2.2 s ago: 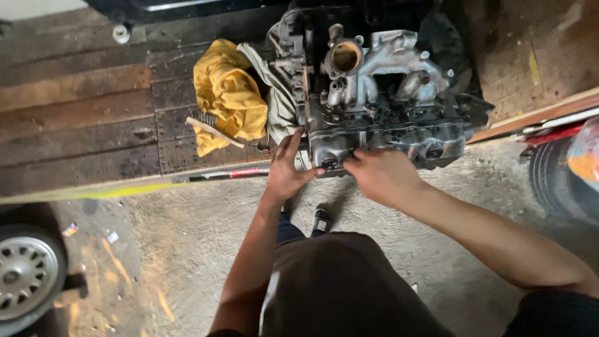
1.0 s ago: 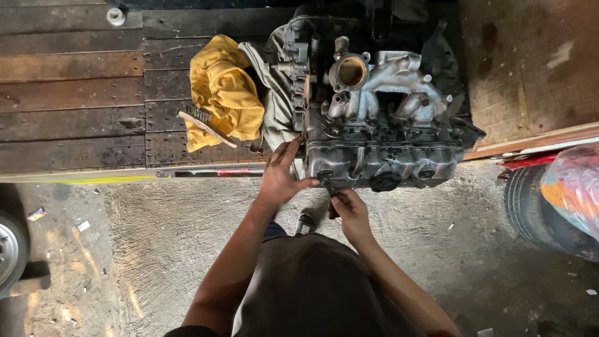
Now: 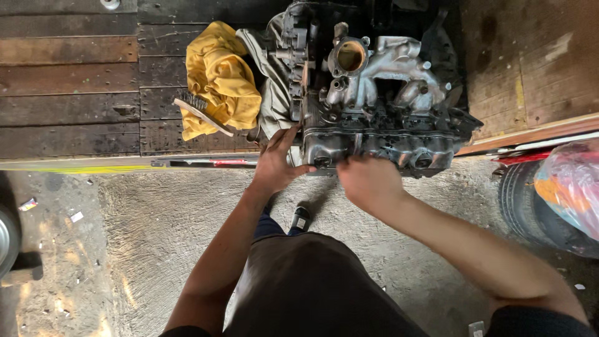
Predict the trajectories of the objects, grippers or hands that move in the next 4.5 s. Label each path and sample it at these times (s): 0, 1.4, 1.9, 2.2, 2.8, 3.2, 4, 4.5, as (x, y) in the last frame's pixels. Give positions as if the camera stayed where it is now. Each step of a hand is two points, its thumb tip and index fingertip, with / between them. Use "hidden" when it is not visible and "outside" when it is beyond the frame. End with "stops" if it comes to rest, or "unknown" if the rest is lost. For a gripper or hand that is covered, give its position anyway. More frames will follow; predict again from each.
dark metal wrench: (332, 168) (338, 183) (346, 179) (336, 167) (369, 178) (333, 186) (332, 183) (341, 173)
right hand: (354, 176)/(352, 175) (337, 188)/(337, 187) (346, 183)/(349, 177) (351, 174)/(347, 168) (365, 184)/(362, 178) (335, 192)/(332, 184) (332, 187)/(330, 180) (351, 180)/(348, 174)

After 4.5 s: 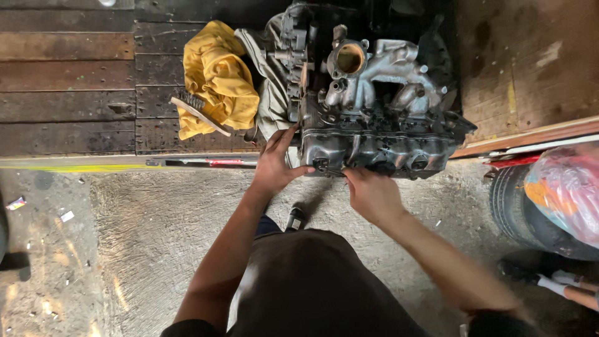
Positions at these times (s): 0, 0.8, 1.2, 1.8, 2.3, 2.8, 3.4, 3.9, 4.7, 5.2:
dark metal wrench: (339, 173) (368, 172) (333, 182) (325, 184) (326, 182) (335, 177) (329, 165) (360, 161) (326, 180) (339, 177)
right hand: (349, 180)/(346, 174) (365, 179)/(364, 174) (333, 189)/(331, 185) (326, 189)/(324, 186) (324, 187)/(322, 183) (331, 181)/(331, 178) (352, 177)/(347, 168) (361, 169)/(360, 163) (327, 184)/(325, 180) (337, 180)/(340, 174)

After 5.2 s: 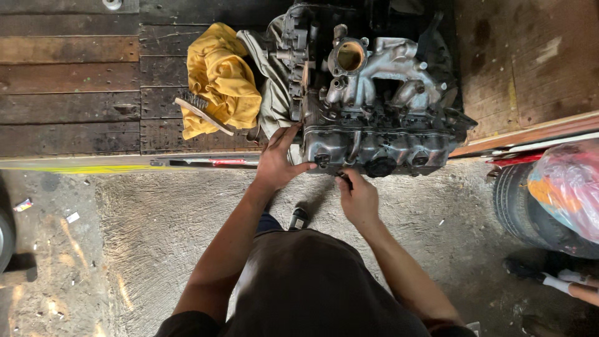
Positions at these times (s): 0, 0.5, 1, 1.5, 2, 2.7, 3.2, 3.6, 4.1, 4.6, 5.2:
dark metal wrench: (341, 175) (329, 165) (366, 160) (331, 181) (329, 180) (337, 171) (331, 164) (359, 173) (330, 181) (324, 179) (336, 174)
right hand: (338, 178)/(342, 173) (351, 167)/(345, 161) (368, 164)/(369, 156) (331, 184)/(329, 180) (329, 182)/(327, 176) (342, 176)/(345, 172) (340, 164)/(347, 164) (352, 178)/(352, 176) (329, 187)/(325, 183) (323, 184)/(322, 179) (341, 177)/(343, 173)

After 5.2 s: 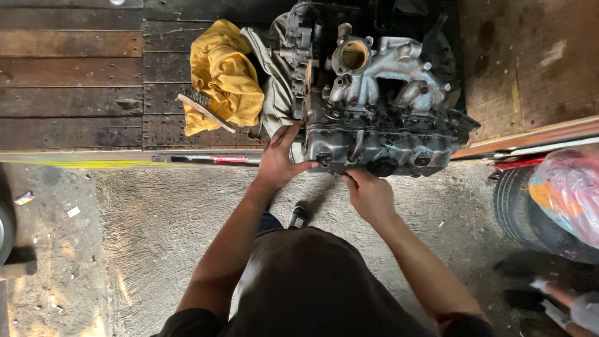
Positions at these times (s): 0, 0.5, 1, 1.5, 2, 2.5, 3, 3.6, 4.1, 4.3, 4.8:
dark metal wrench: (341, 173) (336, 163) (373, 174) (329, 181) (327, 179) (343, 176) (336, 162) (365, 176) (331, 179) (328, 177) (337, 176)
right hand: (345, 177)/(348, 172) (356, 166)/(351, 160) (366, 182)/(366, 175) (330, 187)/(328, 183) (327, 185)/(326, 179) (343, 180)/(346, 172) (352, 157)/(343, 149) (358, 180)/(358, 178) (331, 184)/(329, 181) (327, 182)/(326, 179) (335, 181)/(335, 178)

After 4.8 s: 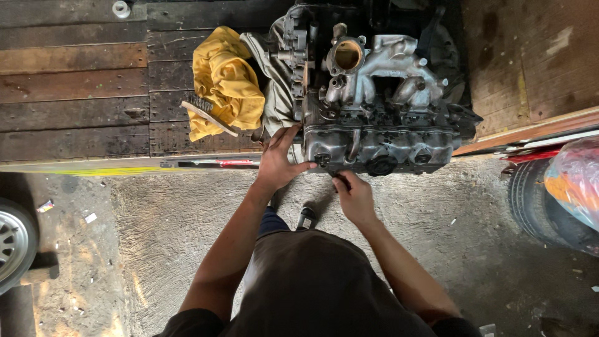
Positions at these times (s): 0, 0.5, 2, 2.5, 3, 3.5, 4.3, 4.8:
dark metal wrench: (338, 176) (338, 166) (332, 183) (345, 181) (340, 168) (349, 170) (333, 187) (327, 187)
right hand: (336, 181)/(337, 178) (347, 168)/(353, 167) (333, 188)/(332, 183) (342, 185)/(344, 179) (348, 169)/(349, 162) (355, 175)/(357, 167) (331, 192)/(328, 190) (327, 192)/(324, 189)

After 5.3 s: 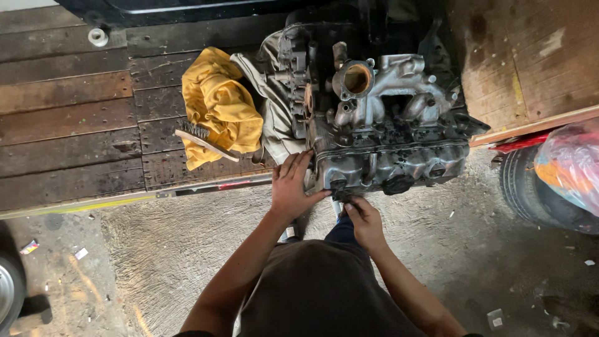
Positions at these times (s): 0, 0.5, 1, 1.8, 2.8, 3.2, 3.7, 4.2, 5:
dark metal wrench: (345, 200) (340, 204) (340, 203) (355, 192) (345, 197) (342, 198) (342, 194) (342, 196) (355, 183)
right hand: (347, 207)/(343, 202) (341, 209)/(336, 207) (340, 208)/(335, 205) (362, 197)/(363, 196) (346, 202)/(343, 199) (343, 203)/(339, 199) (344, 199)/(341, 194) (344, 200)/(339, 196) (382, 193)/(368, 183)

